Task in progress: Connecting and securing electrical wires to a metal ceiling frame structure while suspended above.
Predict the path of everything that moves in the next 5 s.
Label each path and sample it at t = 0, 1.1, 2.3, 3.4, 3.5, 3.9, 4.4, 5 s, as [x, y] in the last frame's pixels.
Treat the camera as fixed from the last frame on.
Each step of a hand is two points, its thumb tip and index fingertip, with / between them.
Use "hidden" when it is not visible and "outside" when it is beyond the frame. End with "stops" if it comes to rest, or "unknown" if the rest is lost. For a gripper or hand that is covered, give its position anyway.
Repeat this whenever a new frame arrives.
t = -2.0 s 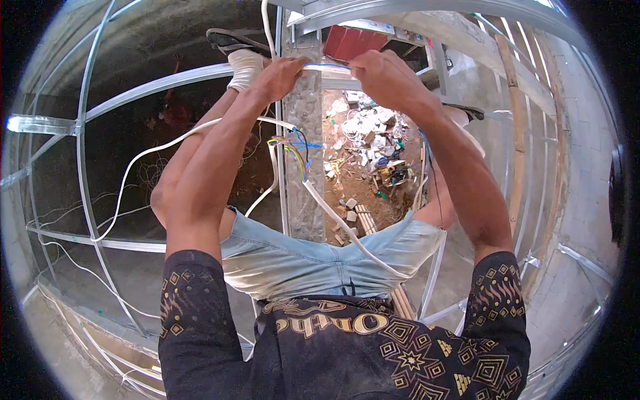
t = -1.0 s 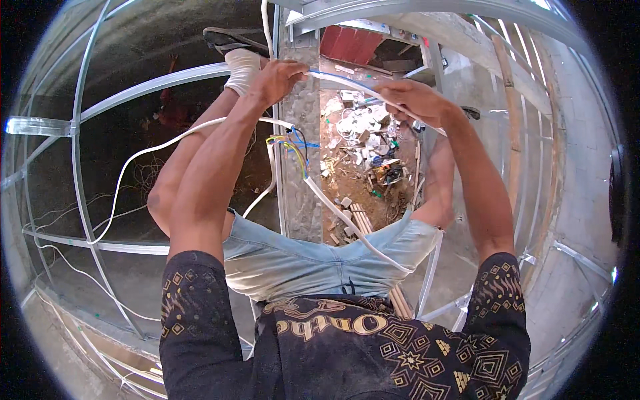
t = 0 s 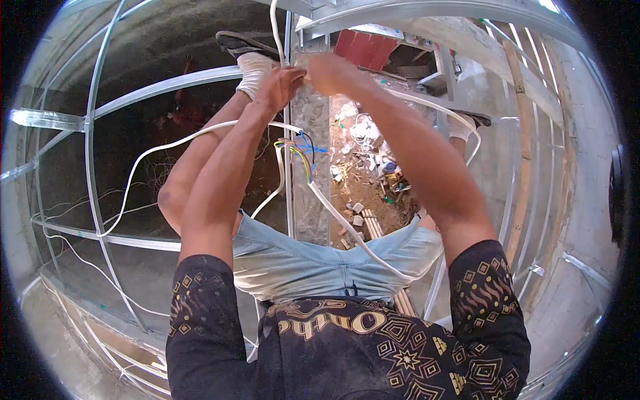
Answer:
white electrical cable bundled with thin wires: [410, 98] [406, 80] [306, 79] [338, 78] [333, 74] [318, 68] [388, 89] [335, 80]
right hand: [309, 76]/[308, 73] [324, 70]/[324, 68] [312, 81]/[301, 75] [326, 71]/[336, 82] [332, 66]/[343, 78] [337, 59]/[340, 61] [298, 75]/[299, 74] [352, 79]/[354, 82]

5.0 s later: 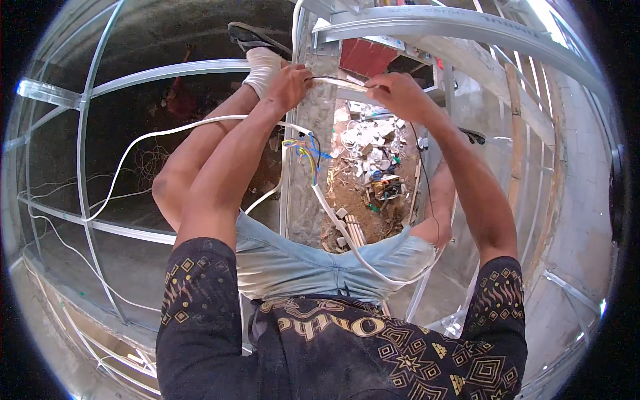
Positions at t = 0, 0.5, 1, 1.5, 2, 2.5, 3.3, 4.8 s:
white electrical cable bundled with thin wires: [350, 85] [421, 90] [322, 81] [341, 84] [375, 96] [454, 81] [393, 95] [421, 113]
left hand: [313, 79]/[307, 78] [309, 78]/[311, 70] [305, 80]/[308, 75] [323, 82]/[328, 74] [321, 84]/[324, 78] [318, 79]/[322, 71] [308, 79]/[314, 72] [358, 77]/[354, 83]
right hand: [369, 87]/[369, 90] [340, 73]/[343, 72] [326, 89]/[329, 88] [356, 86]/[357, 80] [388, 97]/[377, 95] [359, 65]/[359, 64] [396, 107]/[404, 112] [411, 94]/[417, 92]

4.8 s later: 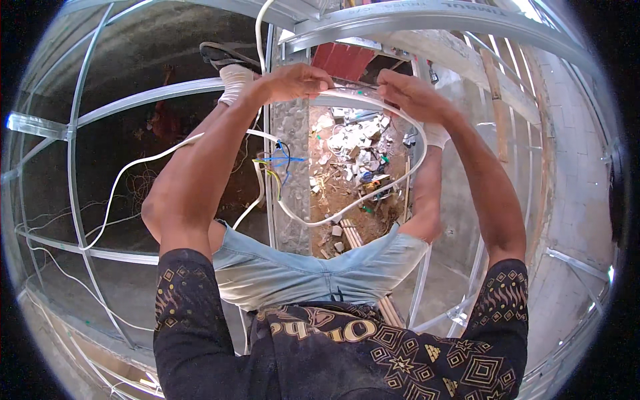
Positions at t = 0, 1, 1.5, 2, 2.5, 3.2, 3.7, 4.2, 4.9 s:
white electrical cable bundled with thin wires: [395, 110] [374, 214] [363, 194] [432, 163] [440, 156] [406, 206] [398, 153] [440, 161] [423, 158]
left hand: [328, 83]/[326, 90] [283, 87]/[292, 76] [282, 90]/[284, 83] [307, 85]/[314, 76] [310, 81]/[311, 75] [283, 89]/[289, 81] [286, 91]/[291, 84] [285, 87]/[288, 82] [278, 87]/[286, 75]
right hand: [382, 92]/[388, 90] [318, 76]/[318, 77] [308, 93]/[313, 90] [377, 95]/[381, 89] [382, 88]/[377, 76] [321, 84]/[321, 84] [327, 95]/[334, 93] [407, 102]/[403, 103] [344, 60]/[347, 60]

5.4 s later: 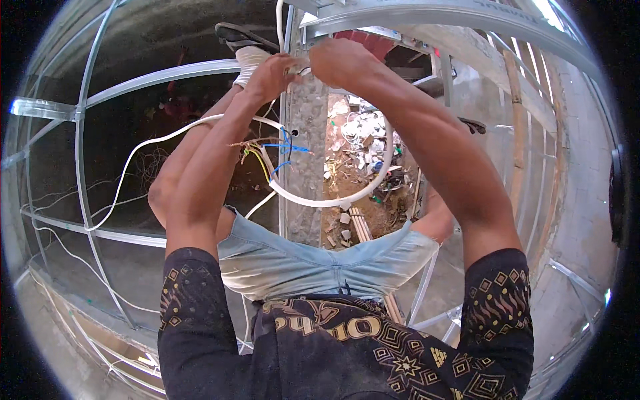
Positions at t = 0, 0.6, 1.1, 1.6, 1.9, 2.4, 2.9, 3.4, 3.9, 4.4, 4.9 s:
white electrical cable bundled with thin wires: [389, 150] [376, 159] [402, 133] [364, 130] [376, 99] [345, 97] [305, 73] [333, 79] [332, 76] [341, 90] [348, 84]
left hand: [297, 70]/[300, 61] [223, 109]/[226, 98] [349, 194]/[350, 168] [351, 167]/[351, 147] [357, 158]/[358, 137] [341, 145]/[342, 120] [336, 130]/[334, 105] [343, 186]/[344, 170] [292, 135]/[278, 122] [313, 124]/[298, 109] [311, 122]/[293, 105]
right hand: [316, 66]/[322, 64] [297, 74]/[307, 74] [336, 61]/[340, 58] [312, 66]/[318, 65] [349, 75]/[348, 70] [316, 68]/[321, 69] [327, 69]/[331, 67] [318, 68]/[330, 72] [314, 69]/[323, 73] [327, 67]/[329, 63] [334, 69]/[334, 65]

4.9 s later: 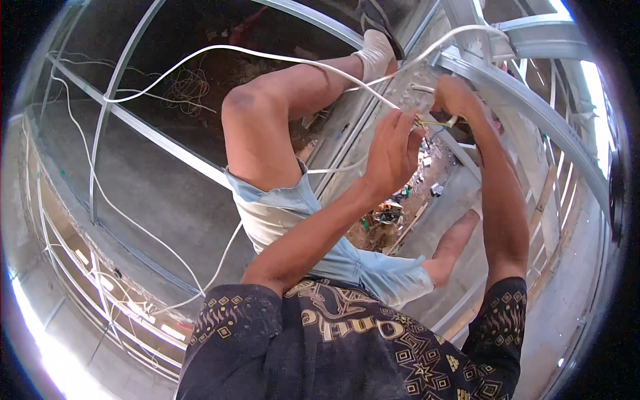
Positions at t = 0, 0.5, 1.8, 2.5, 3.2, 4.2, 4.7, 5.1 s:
white electrical cable bundled with thin wires: [451, 121] [446, 120] [442, 110] [444, 117] [444, 116] [445, 103] [434, 102] [429, 98]
left hand: [421, 132]/[418, 109] [419, 136]/[413, 108] [393, 175]/[393, 152] [390, 169]/[392, 146] [389, 168]/[394, 145] [390, 169]/[395, 146] [390, 169]/[394, 145] [385, 169]/[388, 145]
right hand: [437, 99]/[438, 96] [427, 100]/[438, 95] [431, 87]/[437, 87] [433, 91]/[435, 91] [435, 91]/[437, 90] [434, 84]/[440, 84] [424, 81]/[425, 79] [428, 87]/[433, 94]

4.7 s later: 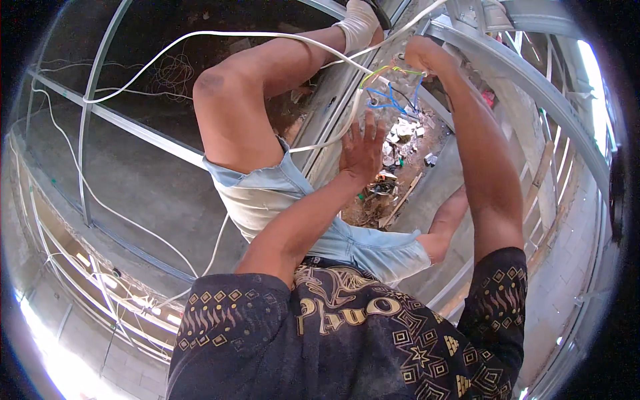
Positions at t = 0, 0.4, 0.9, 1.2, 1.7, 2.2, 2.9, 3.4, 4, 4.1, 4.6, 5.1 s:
white electrical cable bundled with thin wires: [421, 73] [415, 69] [430, 68] [418, 65] [418, 65] [419, 63] [411, 57] [413, 62] [416, 69] [416, 68] [408, 68] [419, 69]
left hand: [378, 143]/[381, 118] [373, 142]/[375, 118] [378, 145]/[383, 120] [368, 144]/[378, 115] [376, 146]/[382, 120] [377, 143]/[384, 120] [377, 145]/[382, 120] [428, 71]/[430, 51] [409, 59]/[409, 47] [409, 60]/[409, 48] [395, 53]/[397, 47] [401, 52]/[402, 46]
right hand: [410, 52]/[411, 50] [414, 57]/[419, 65] [422, 59]/[423, 57] [399, 52]/[402, 50] [412, 54]/[415, 53] [413, 55]/[418, 54] [414, 56]/[416, 60] [410, 62]/[411, 60] [410, 66]/[415, 66] [414, 67]/[415, 68] [419, 66]/[422, 64] [428, 54]/[433, 58]

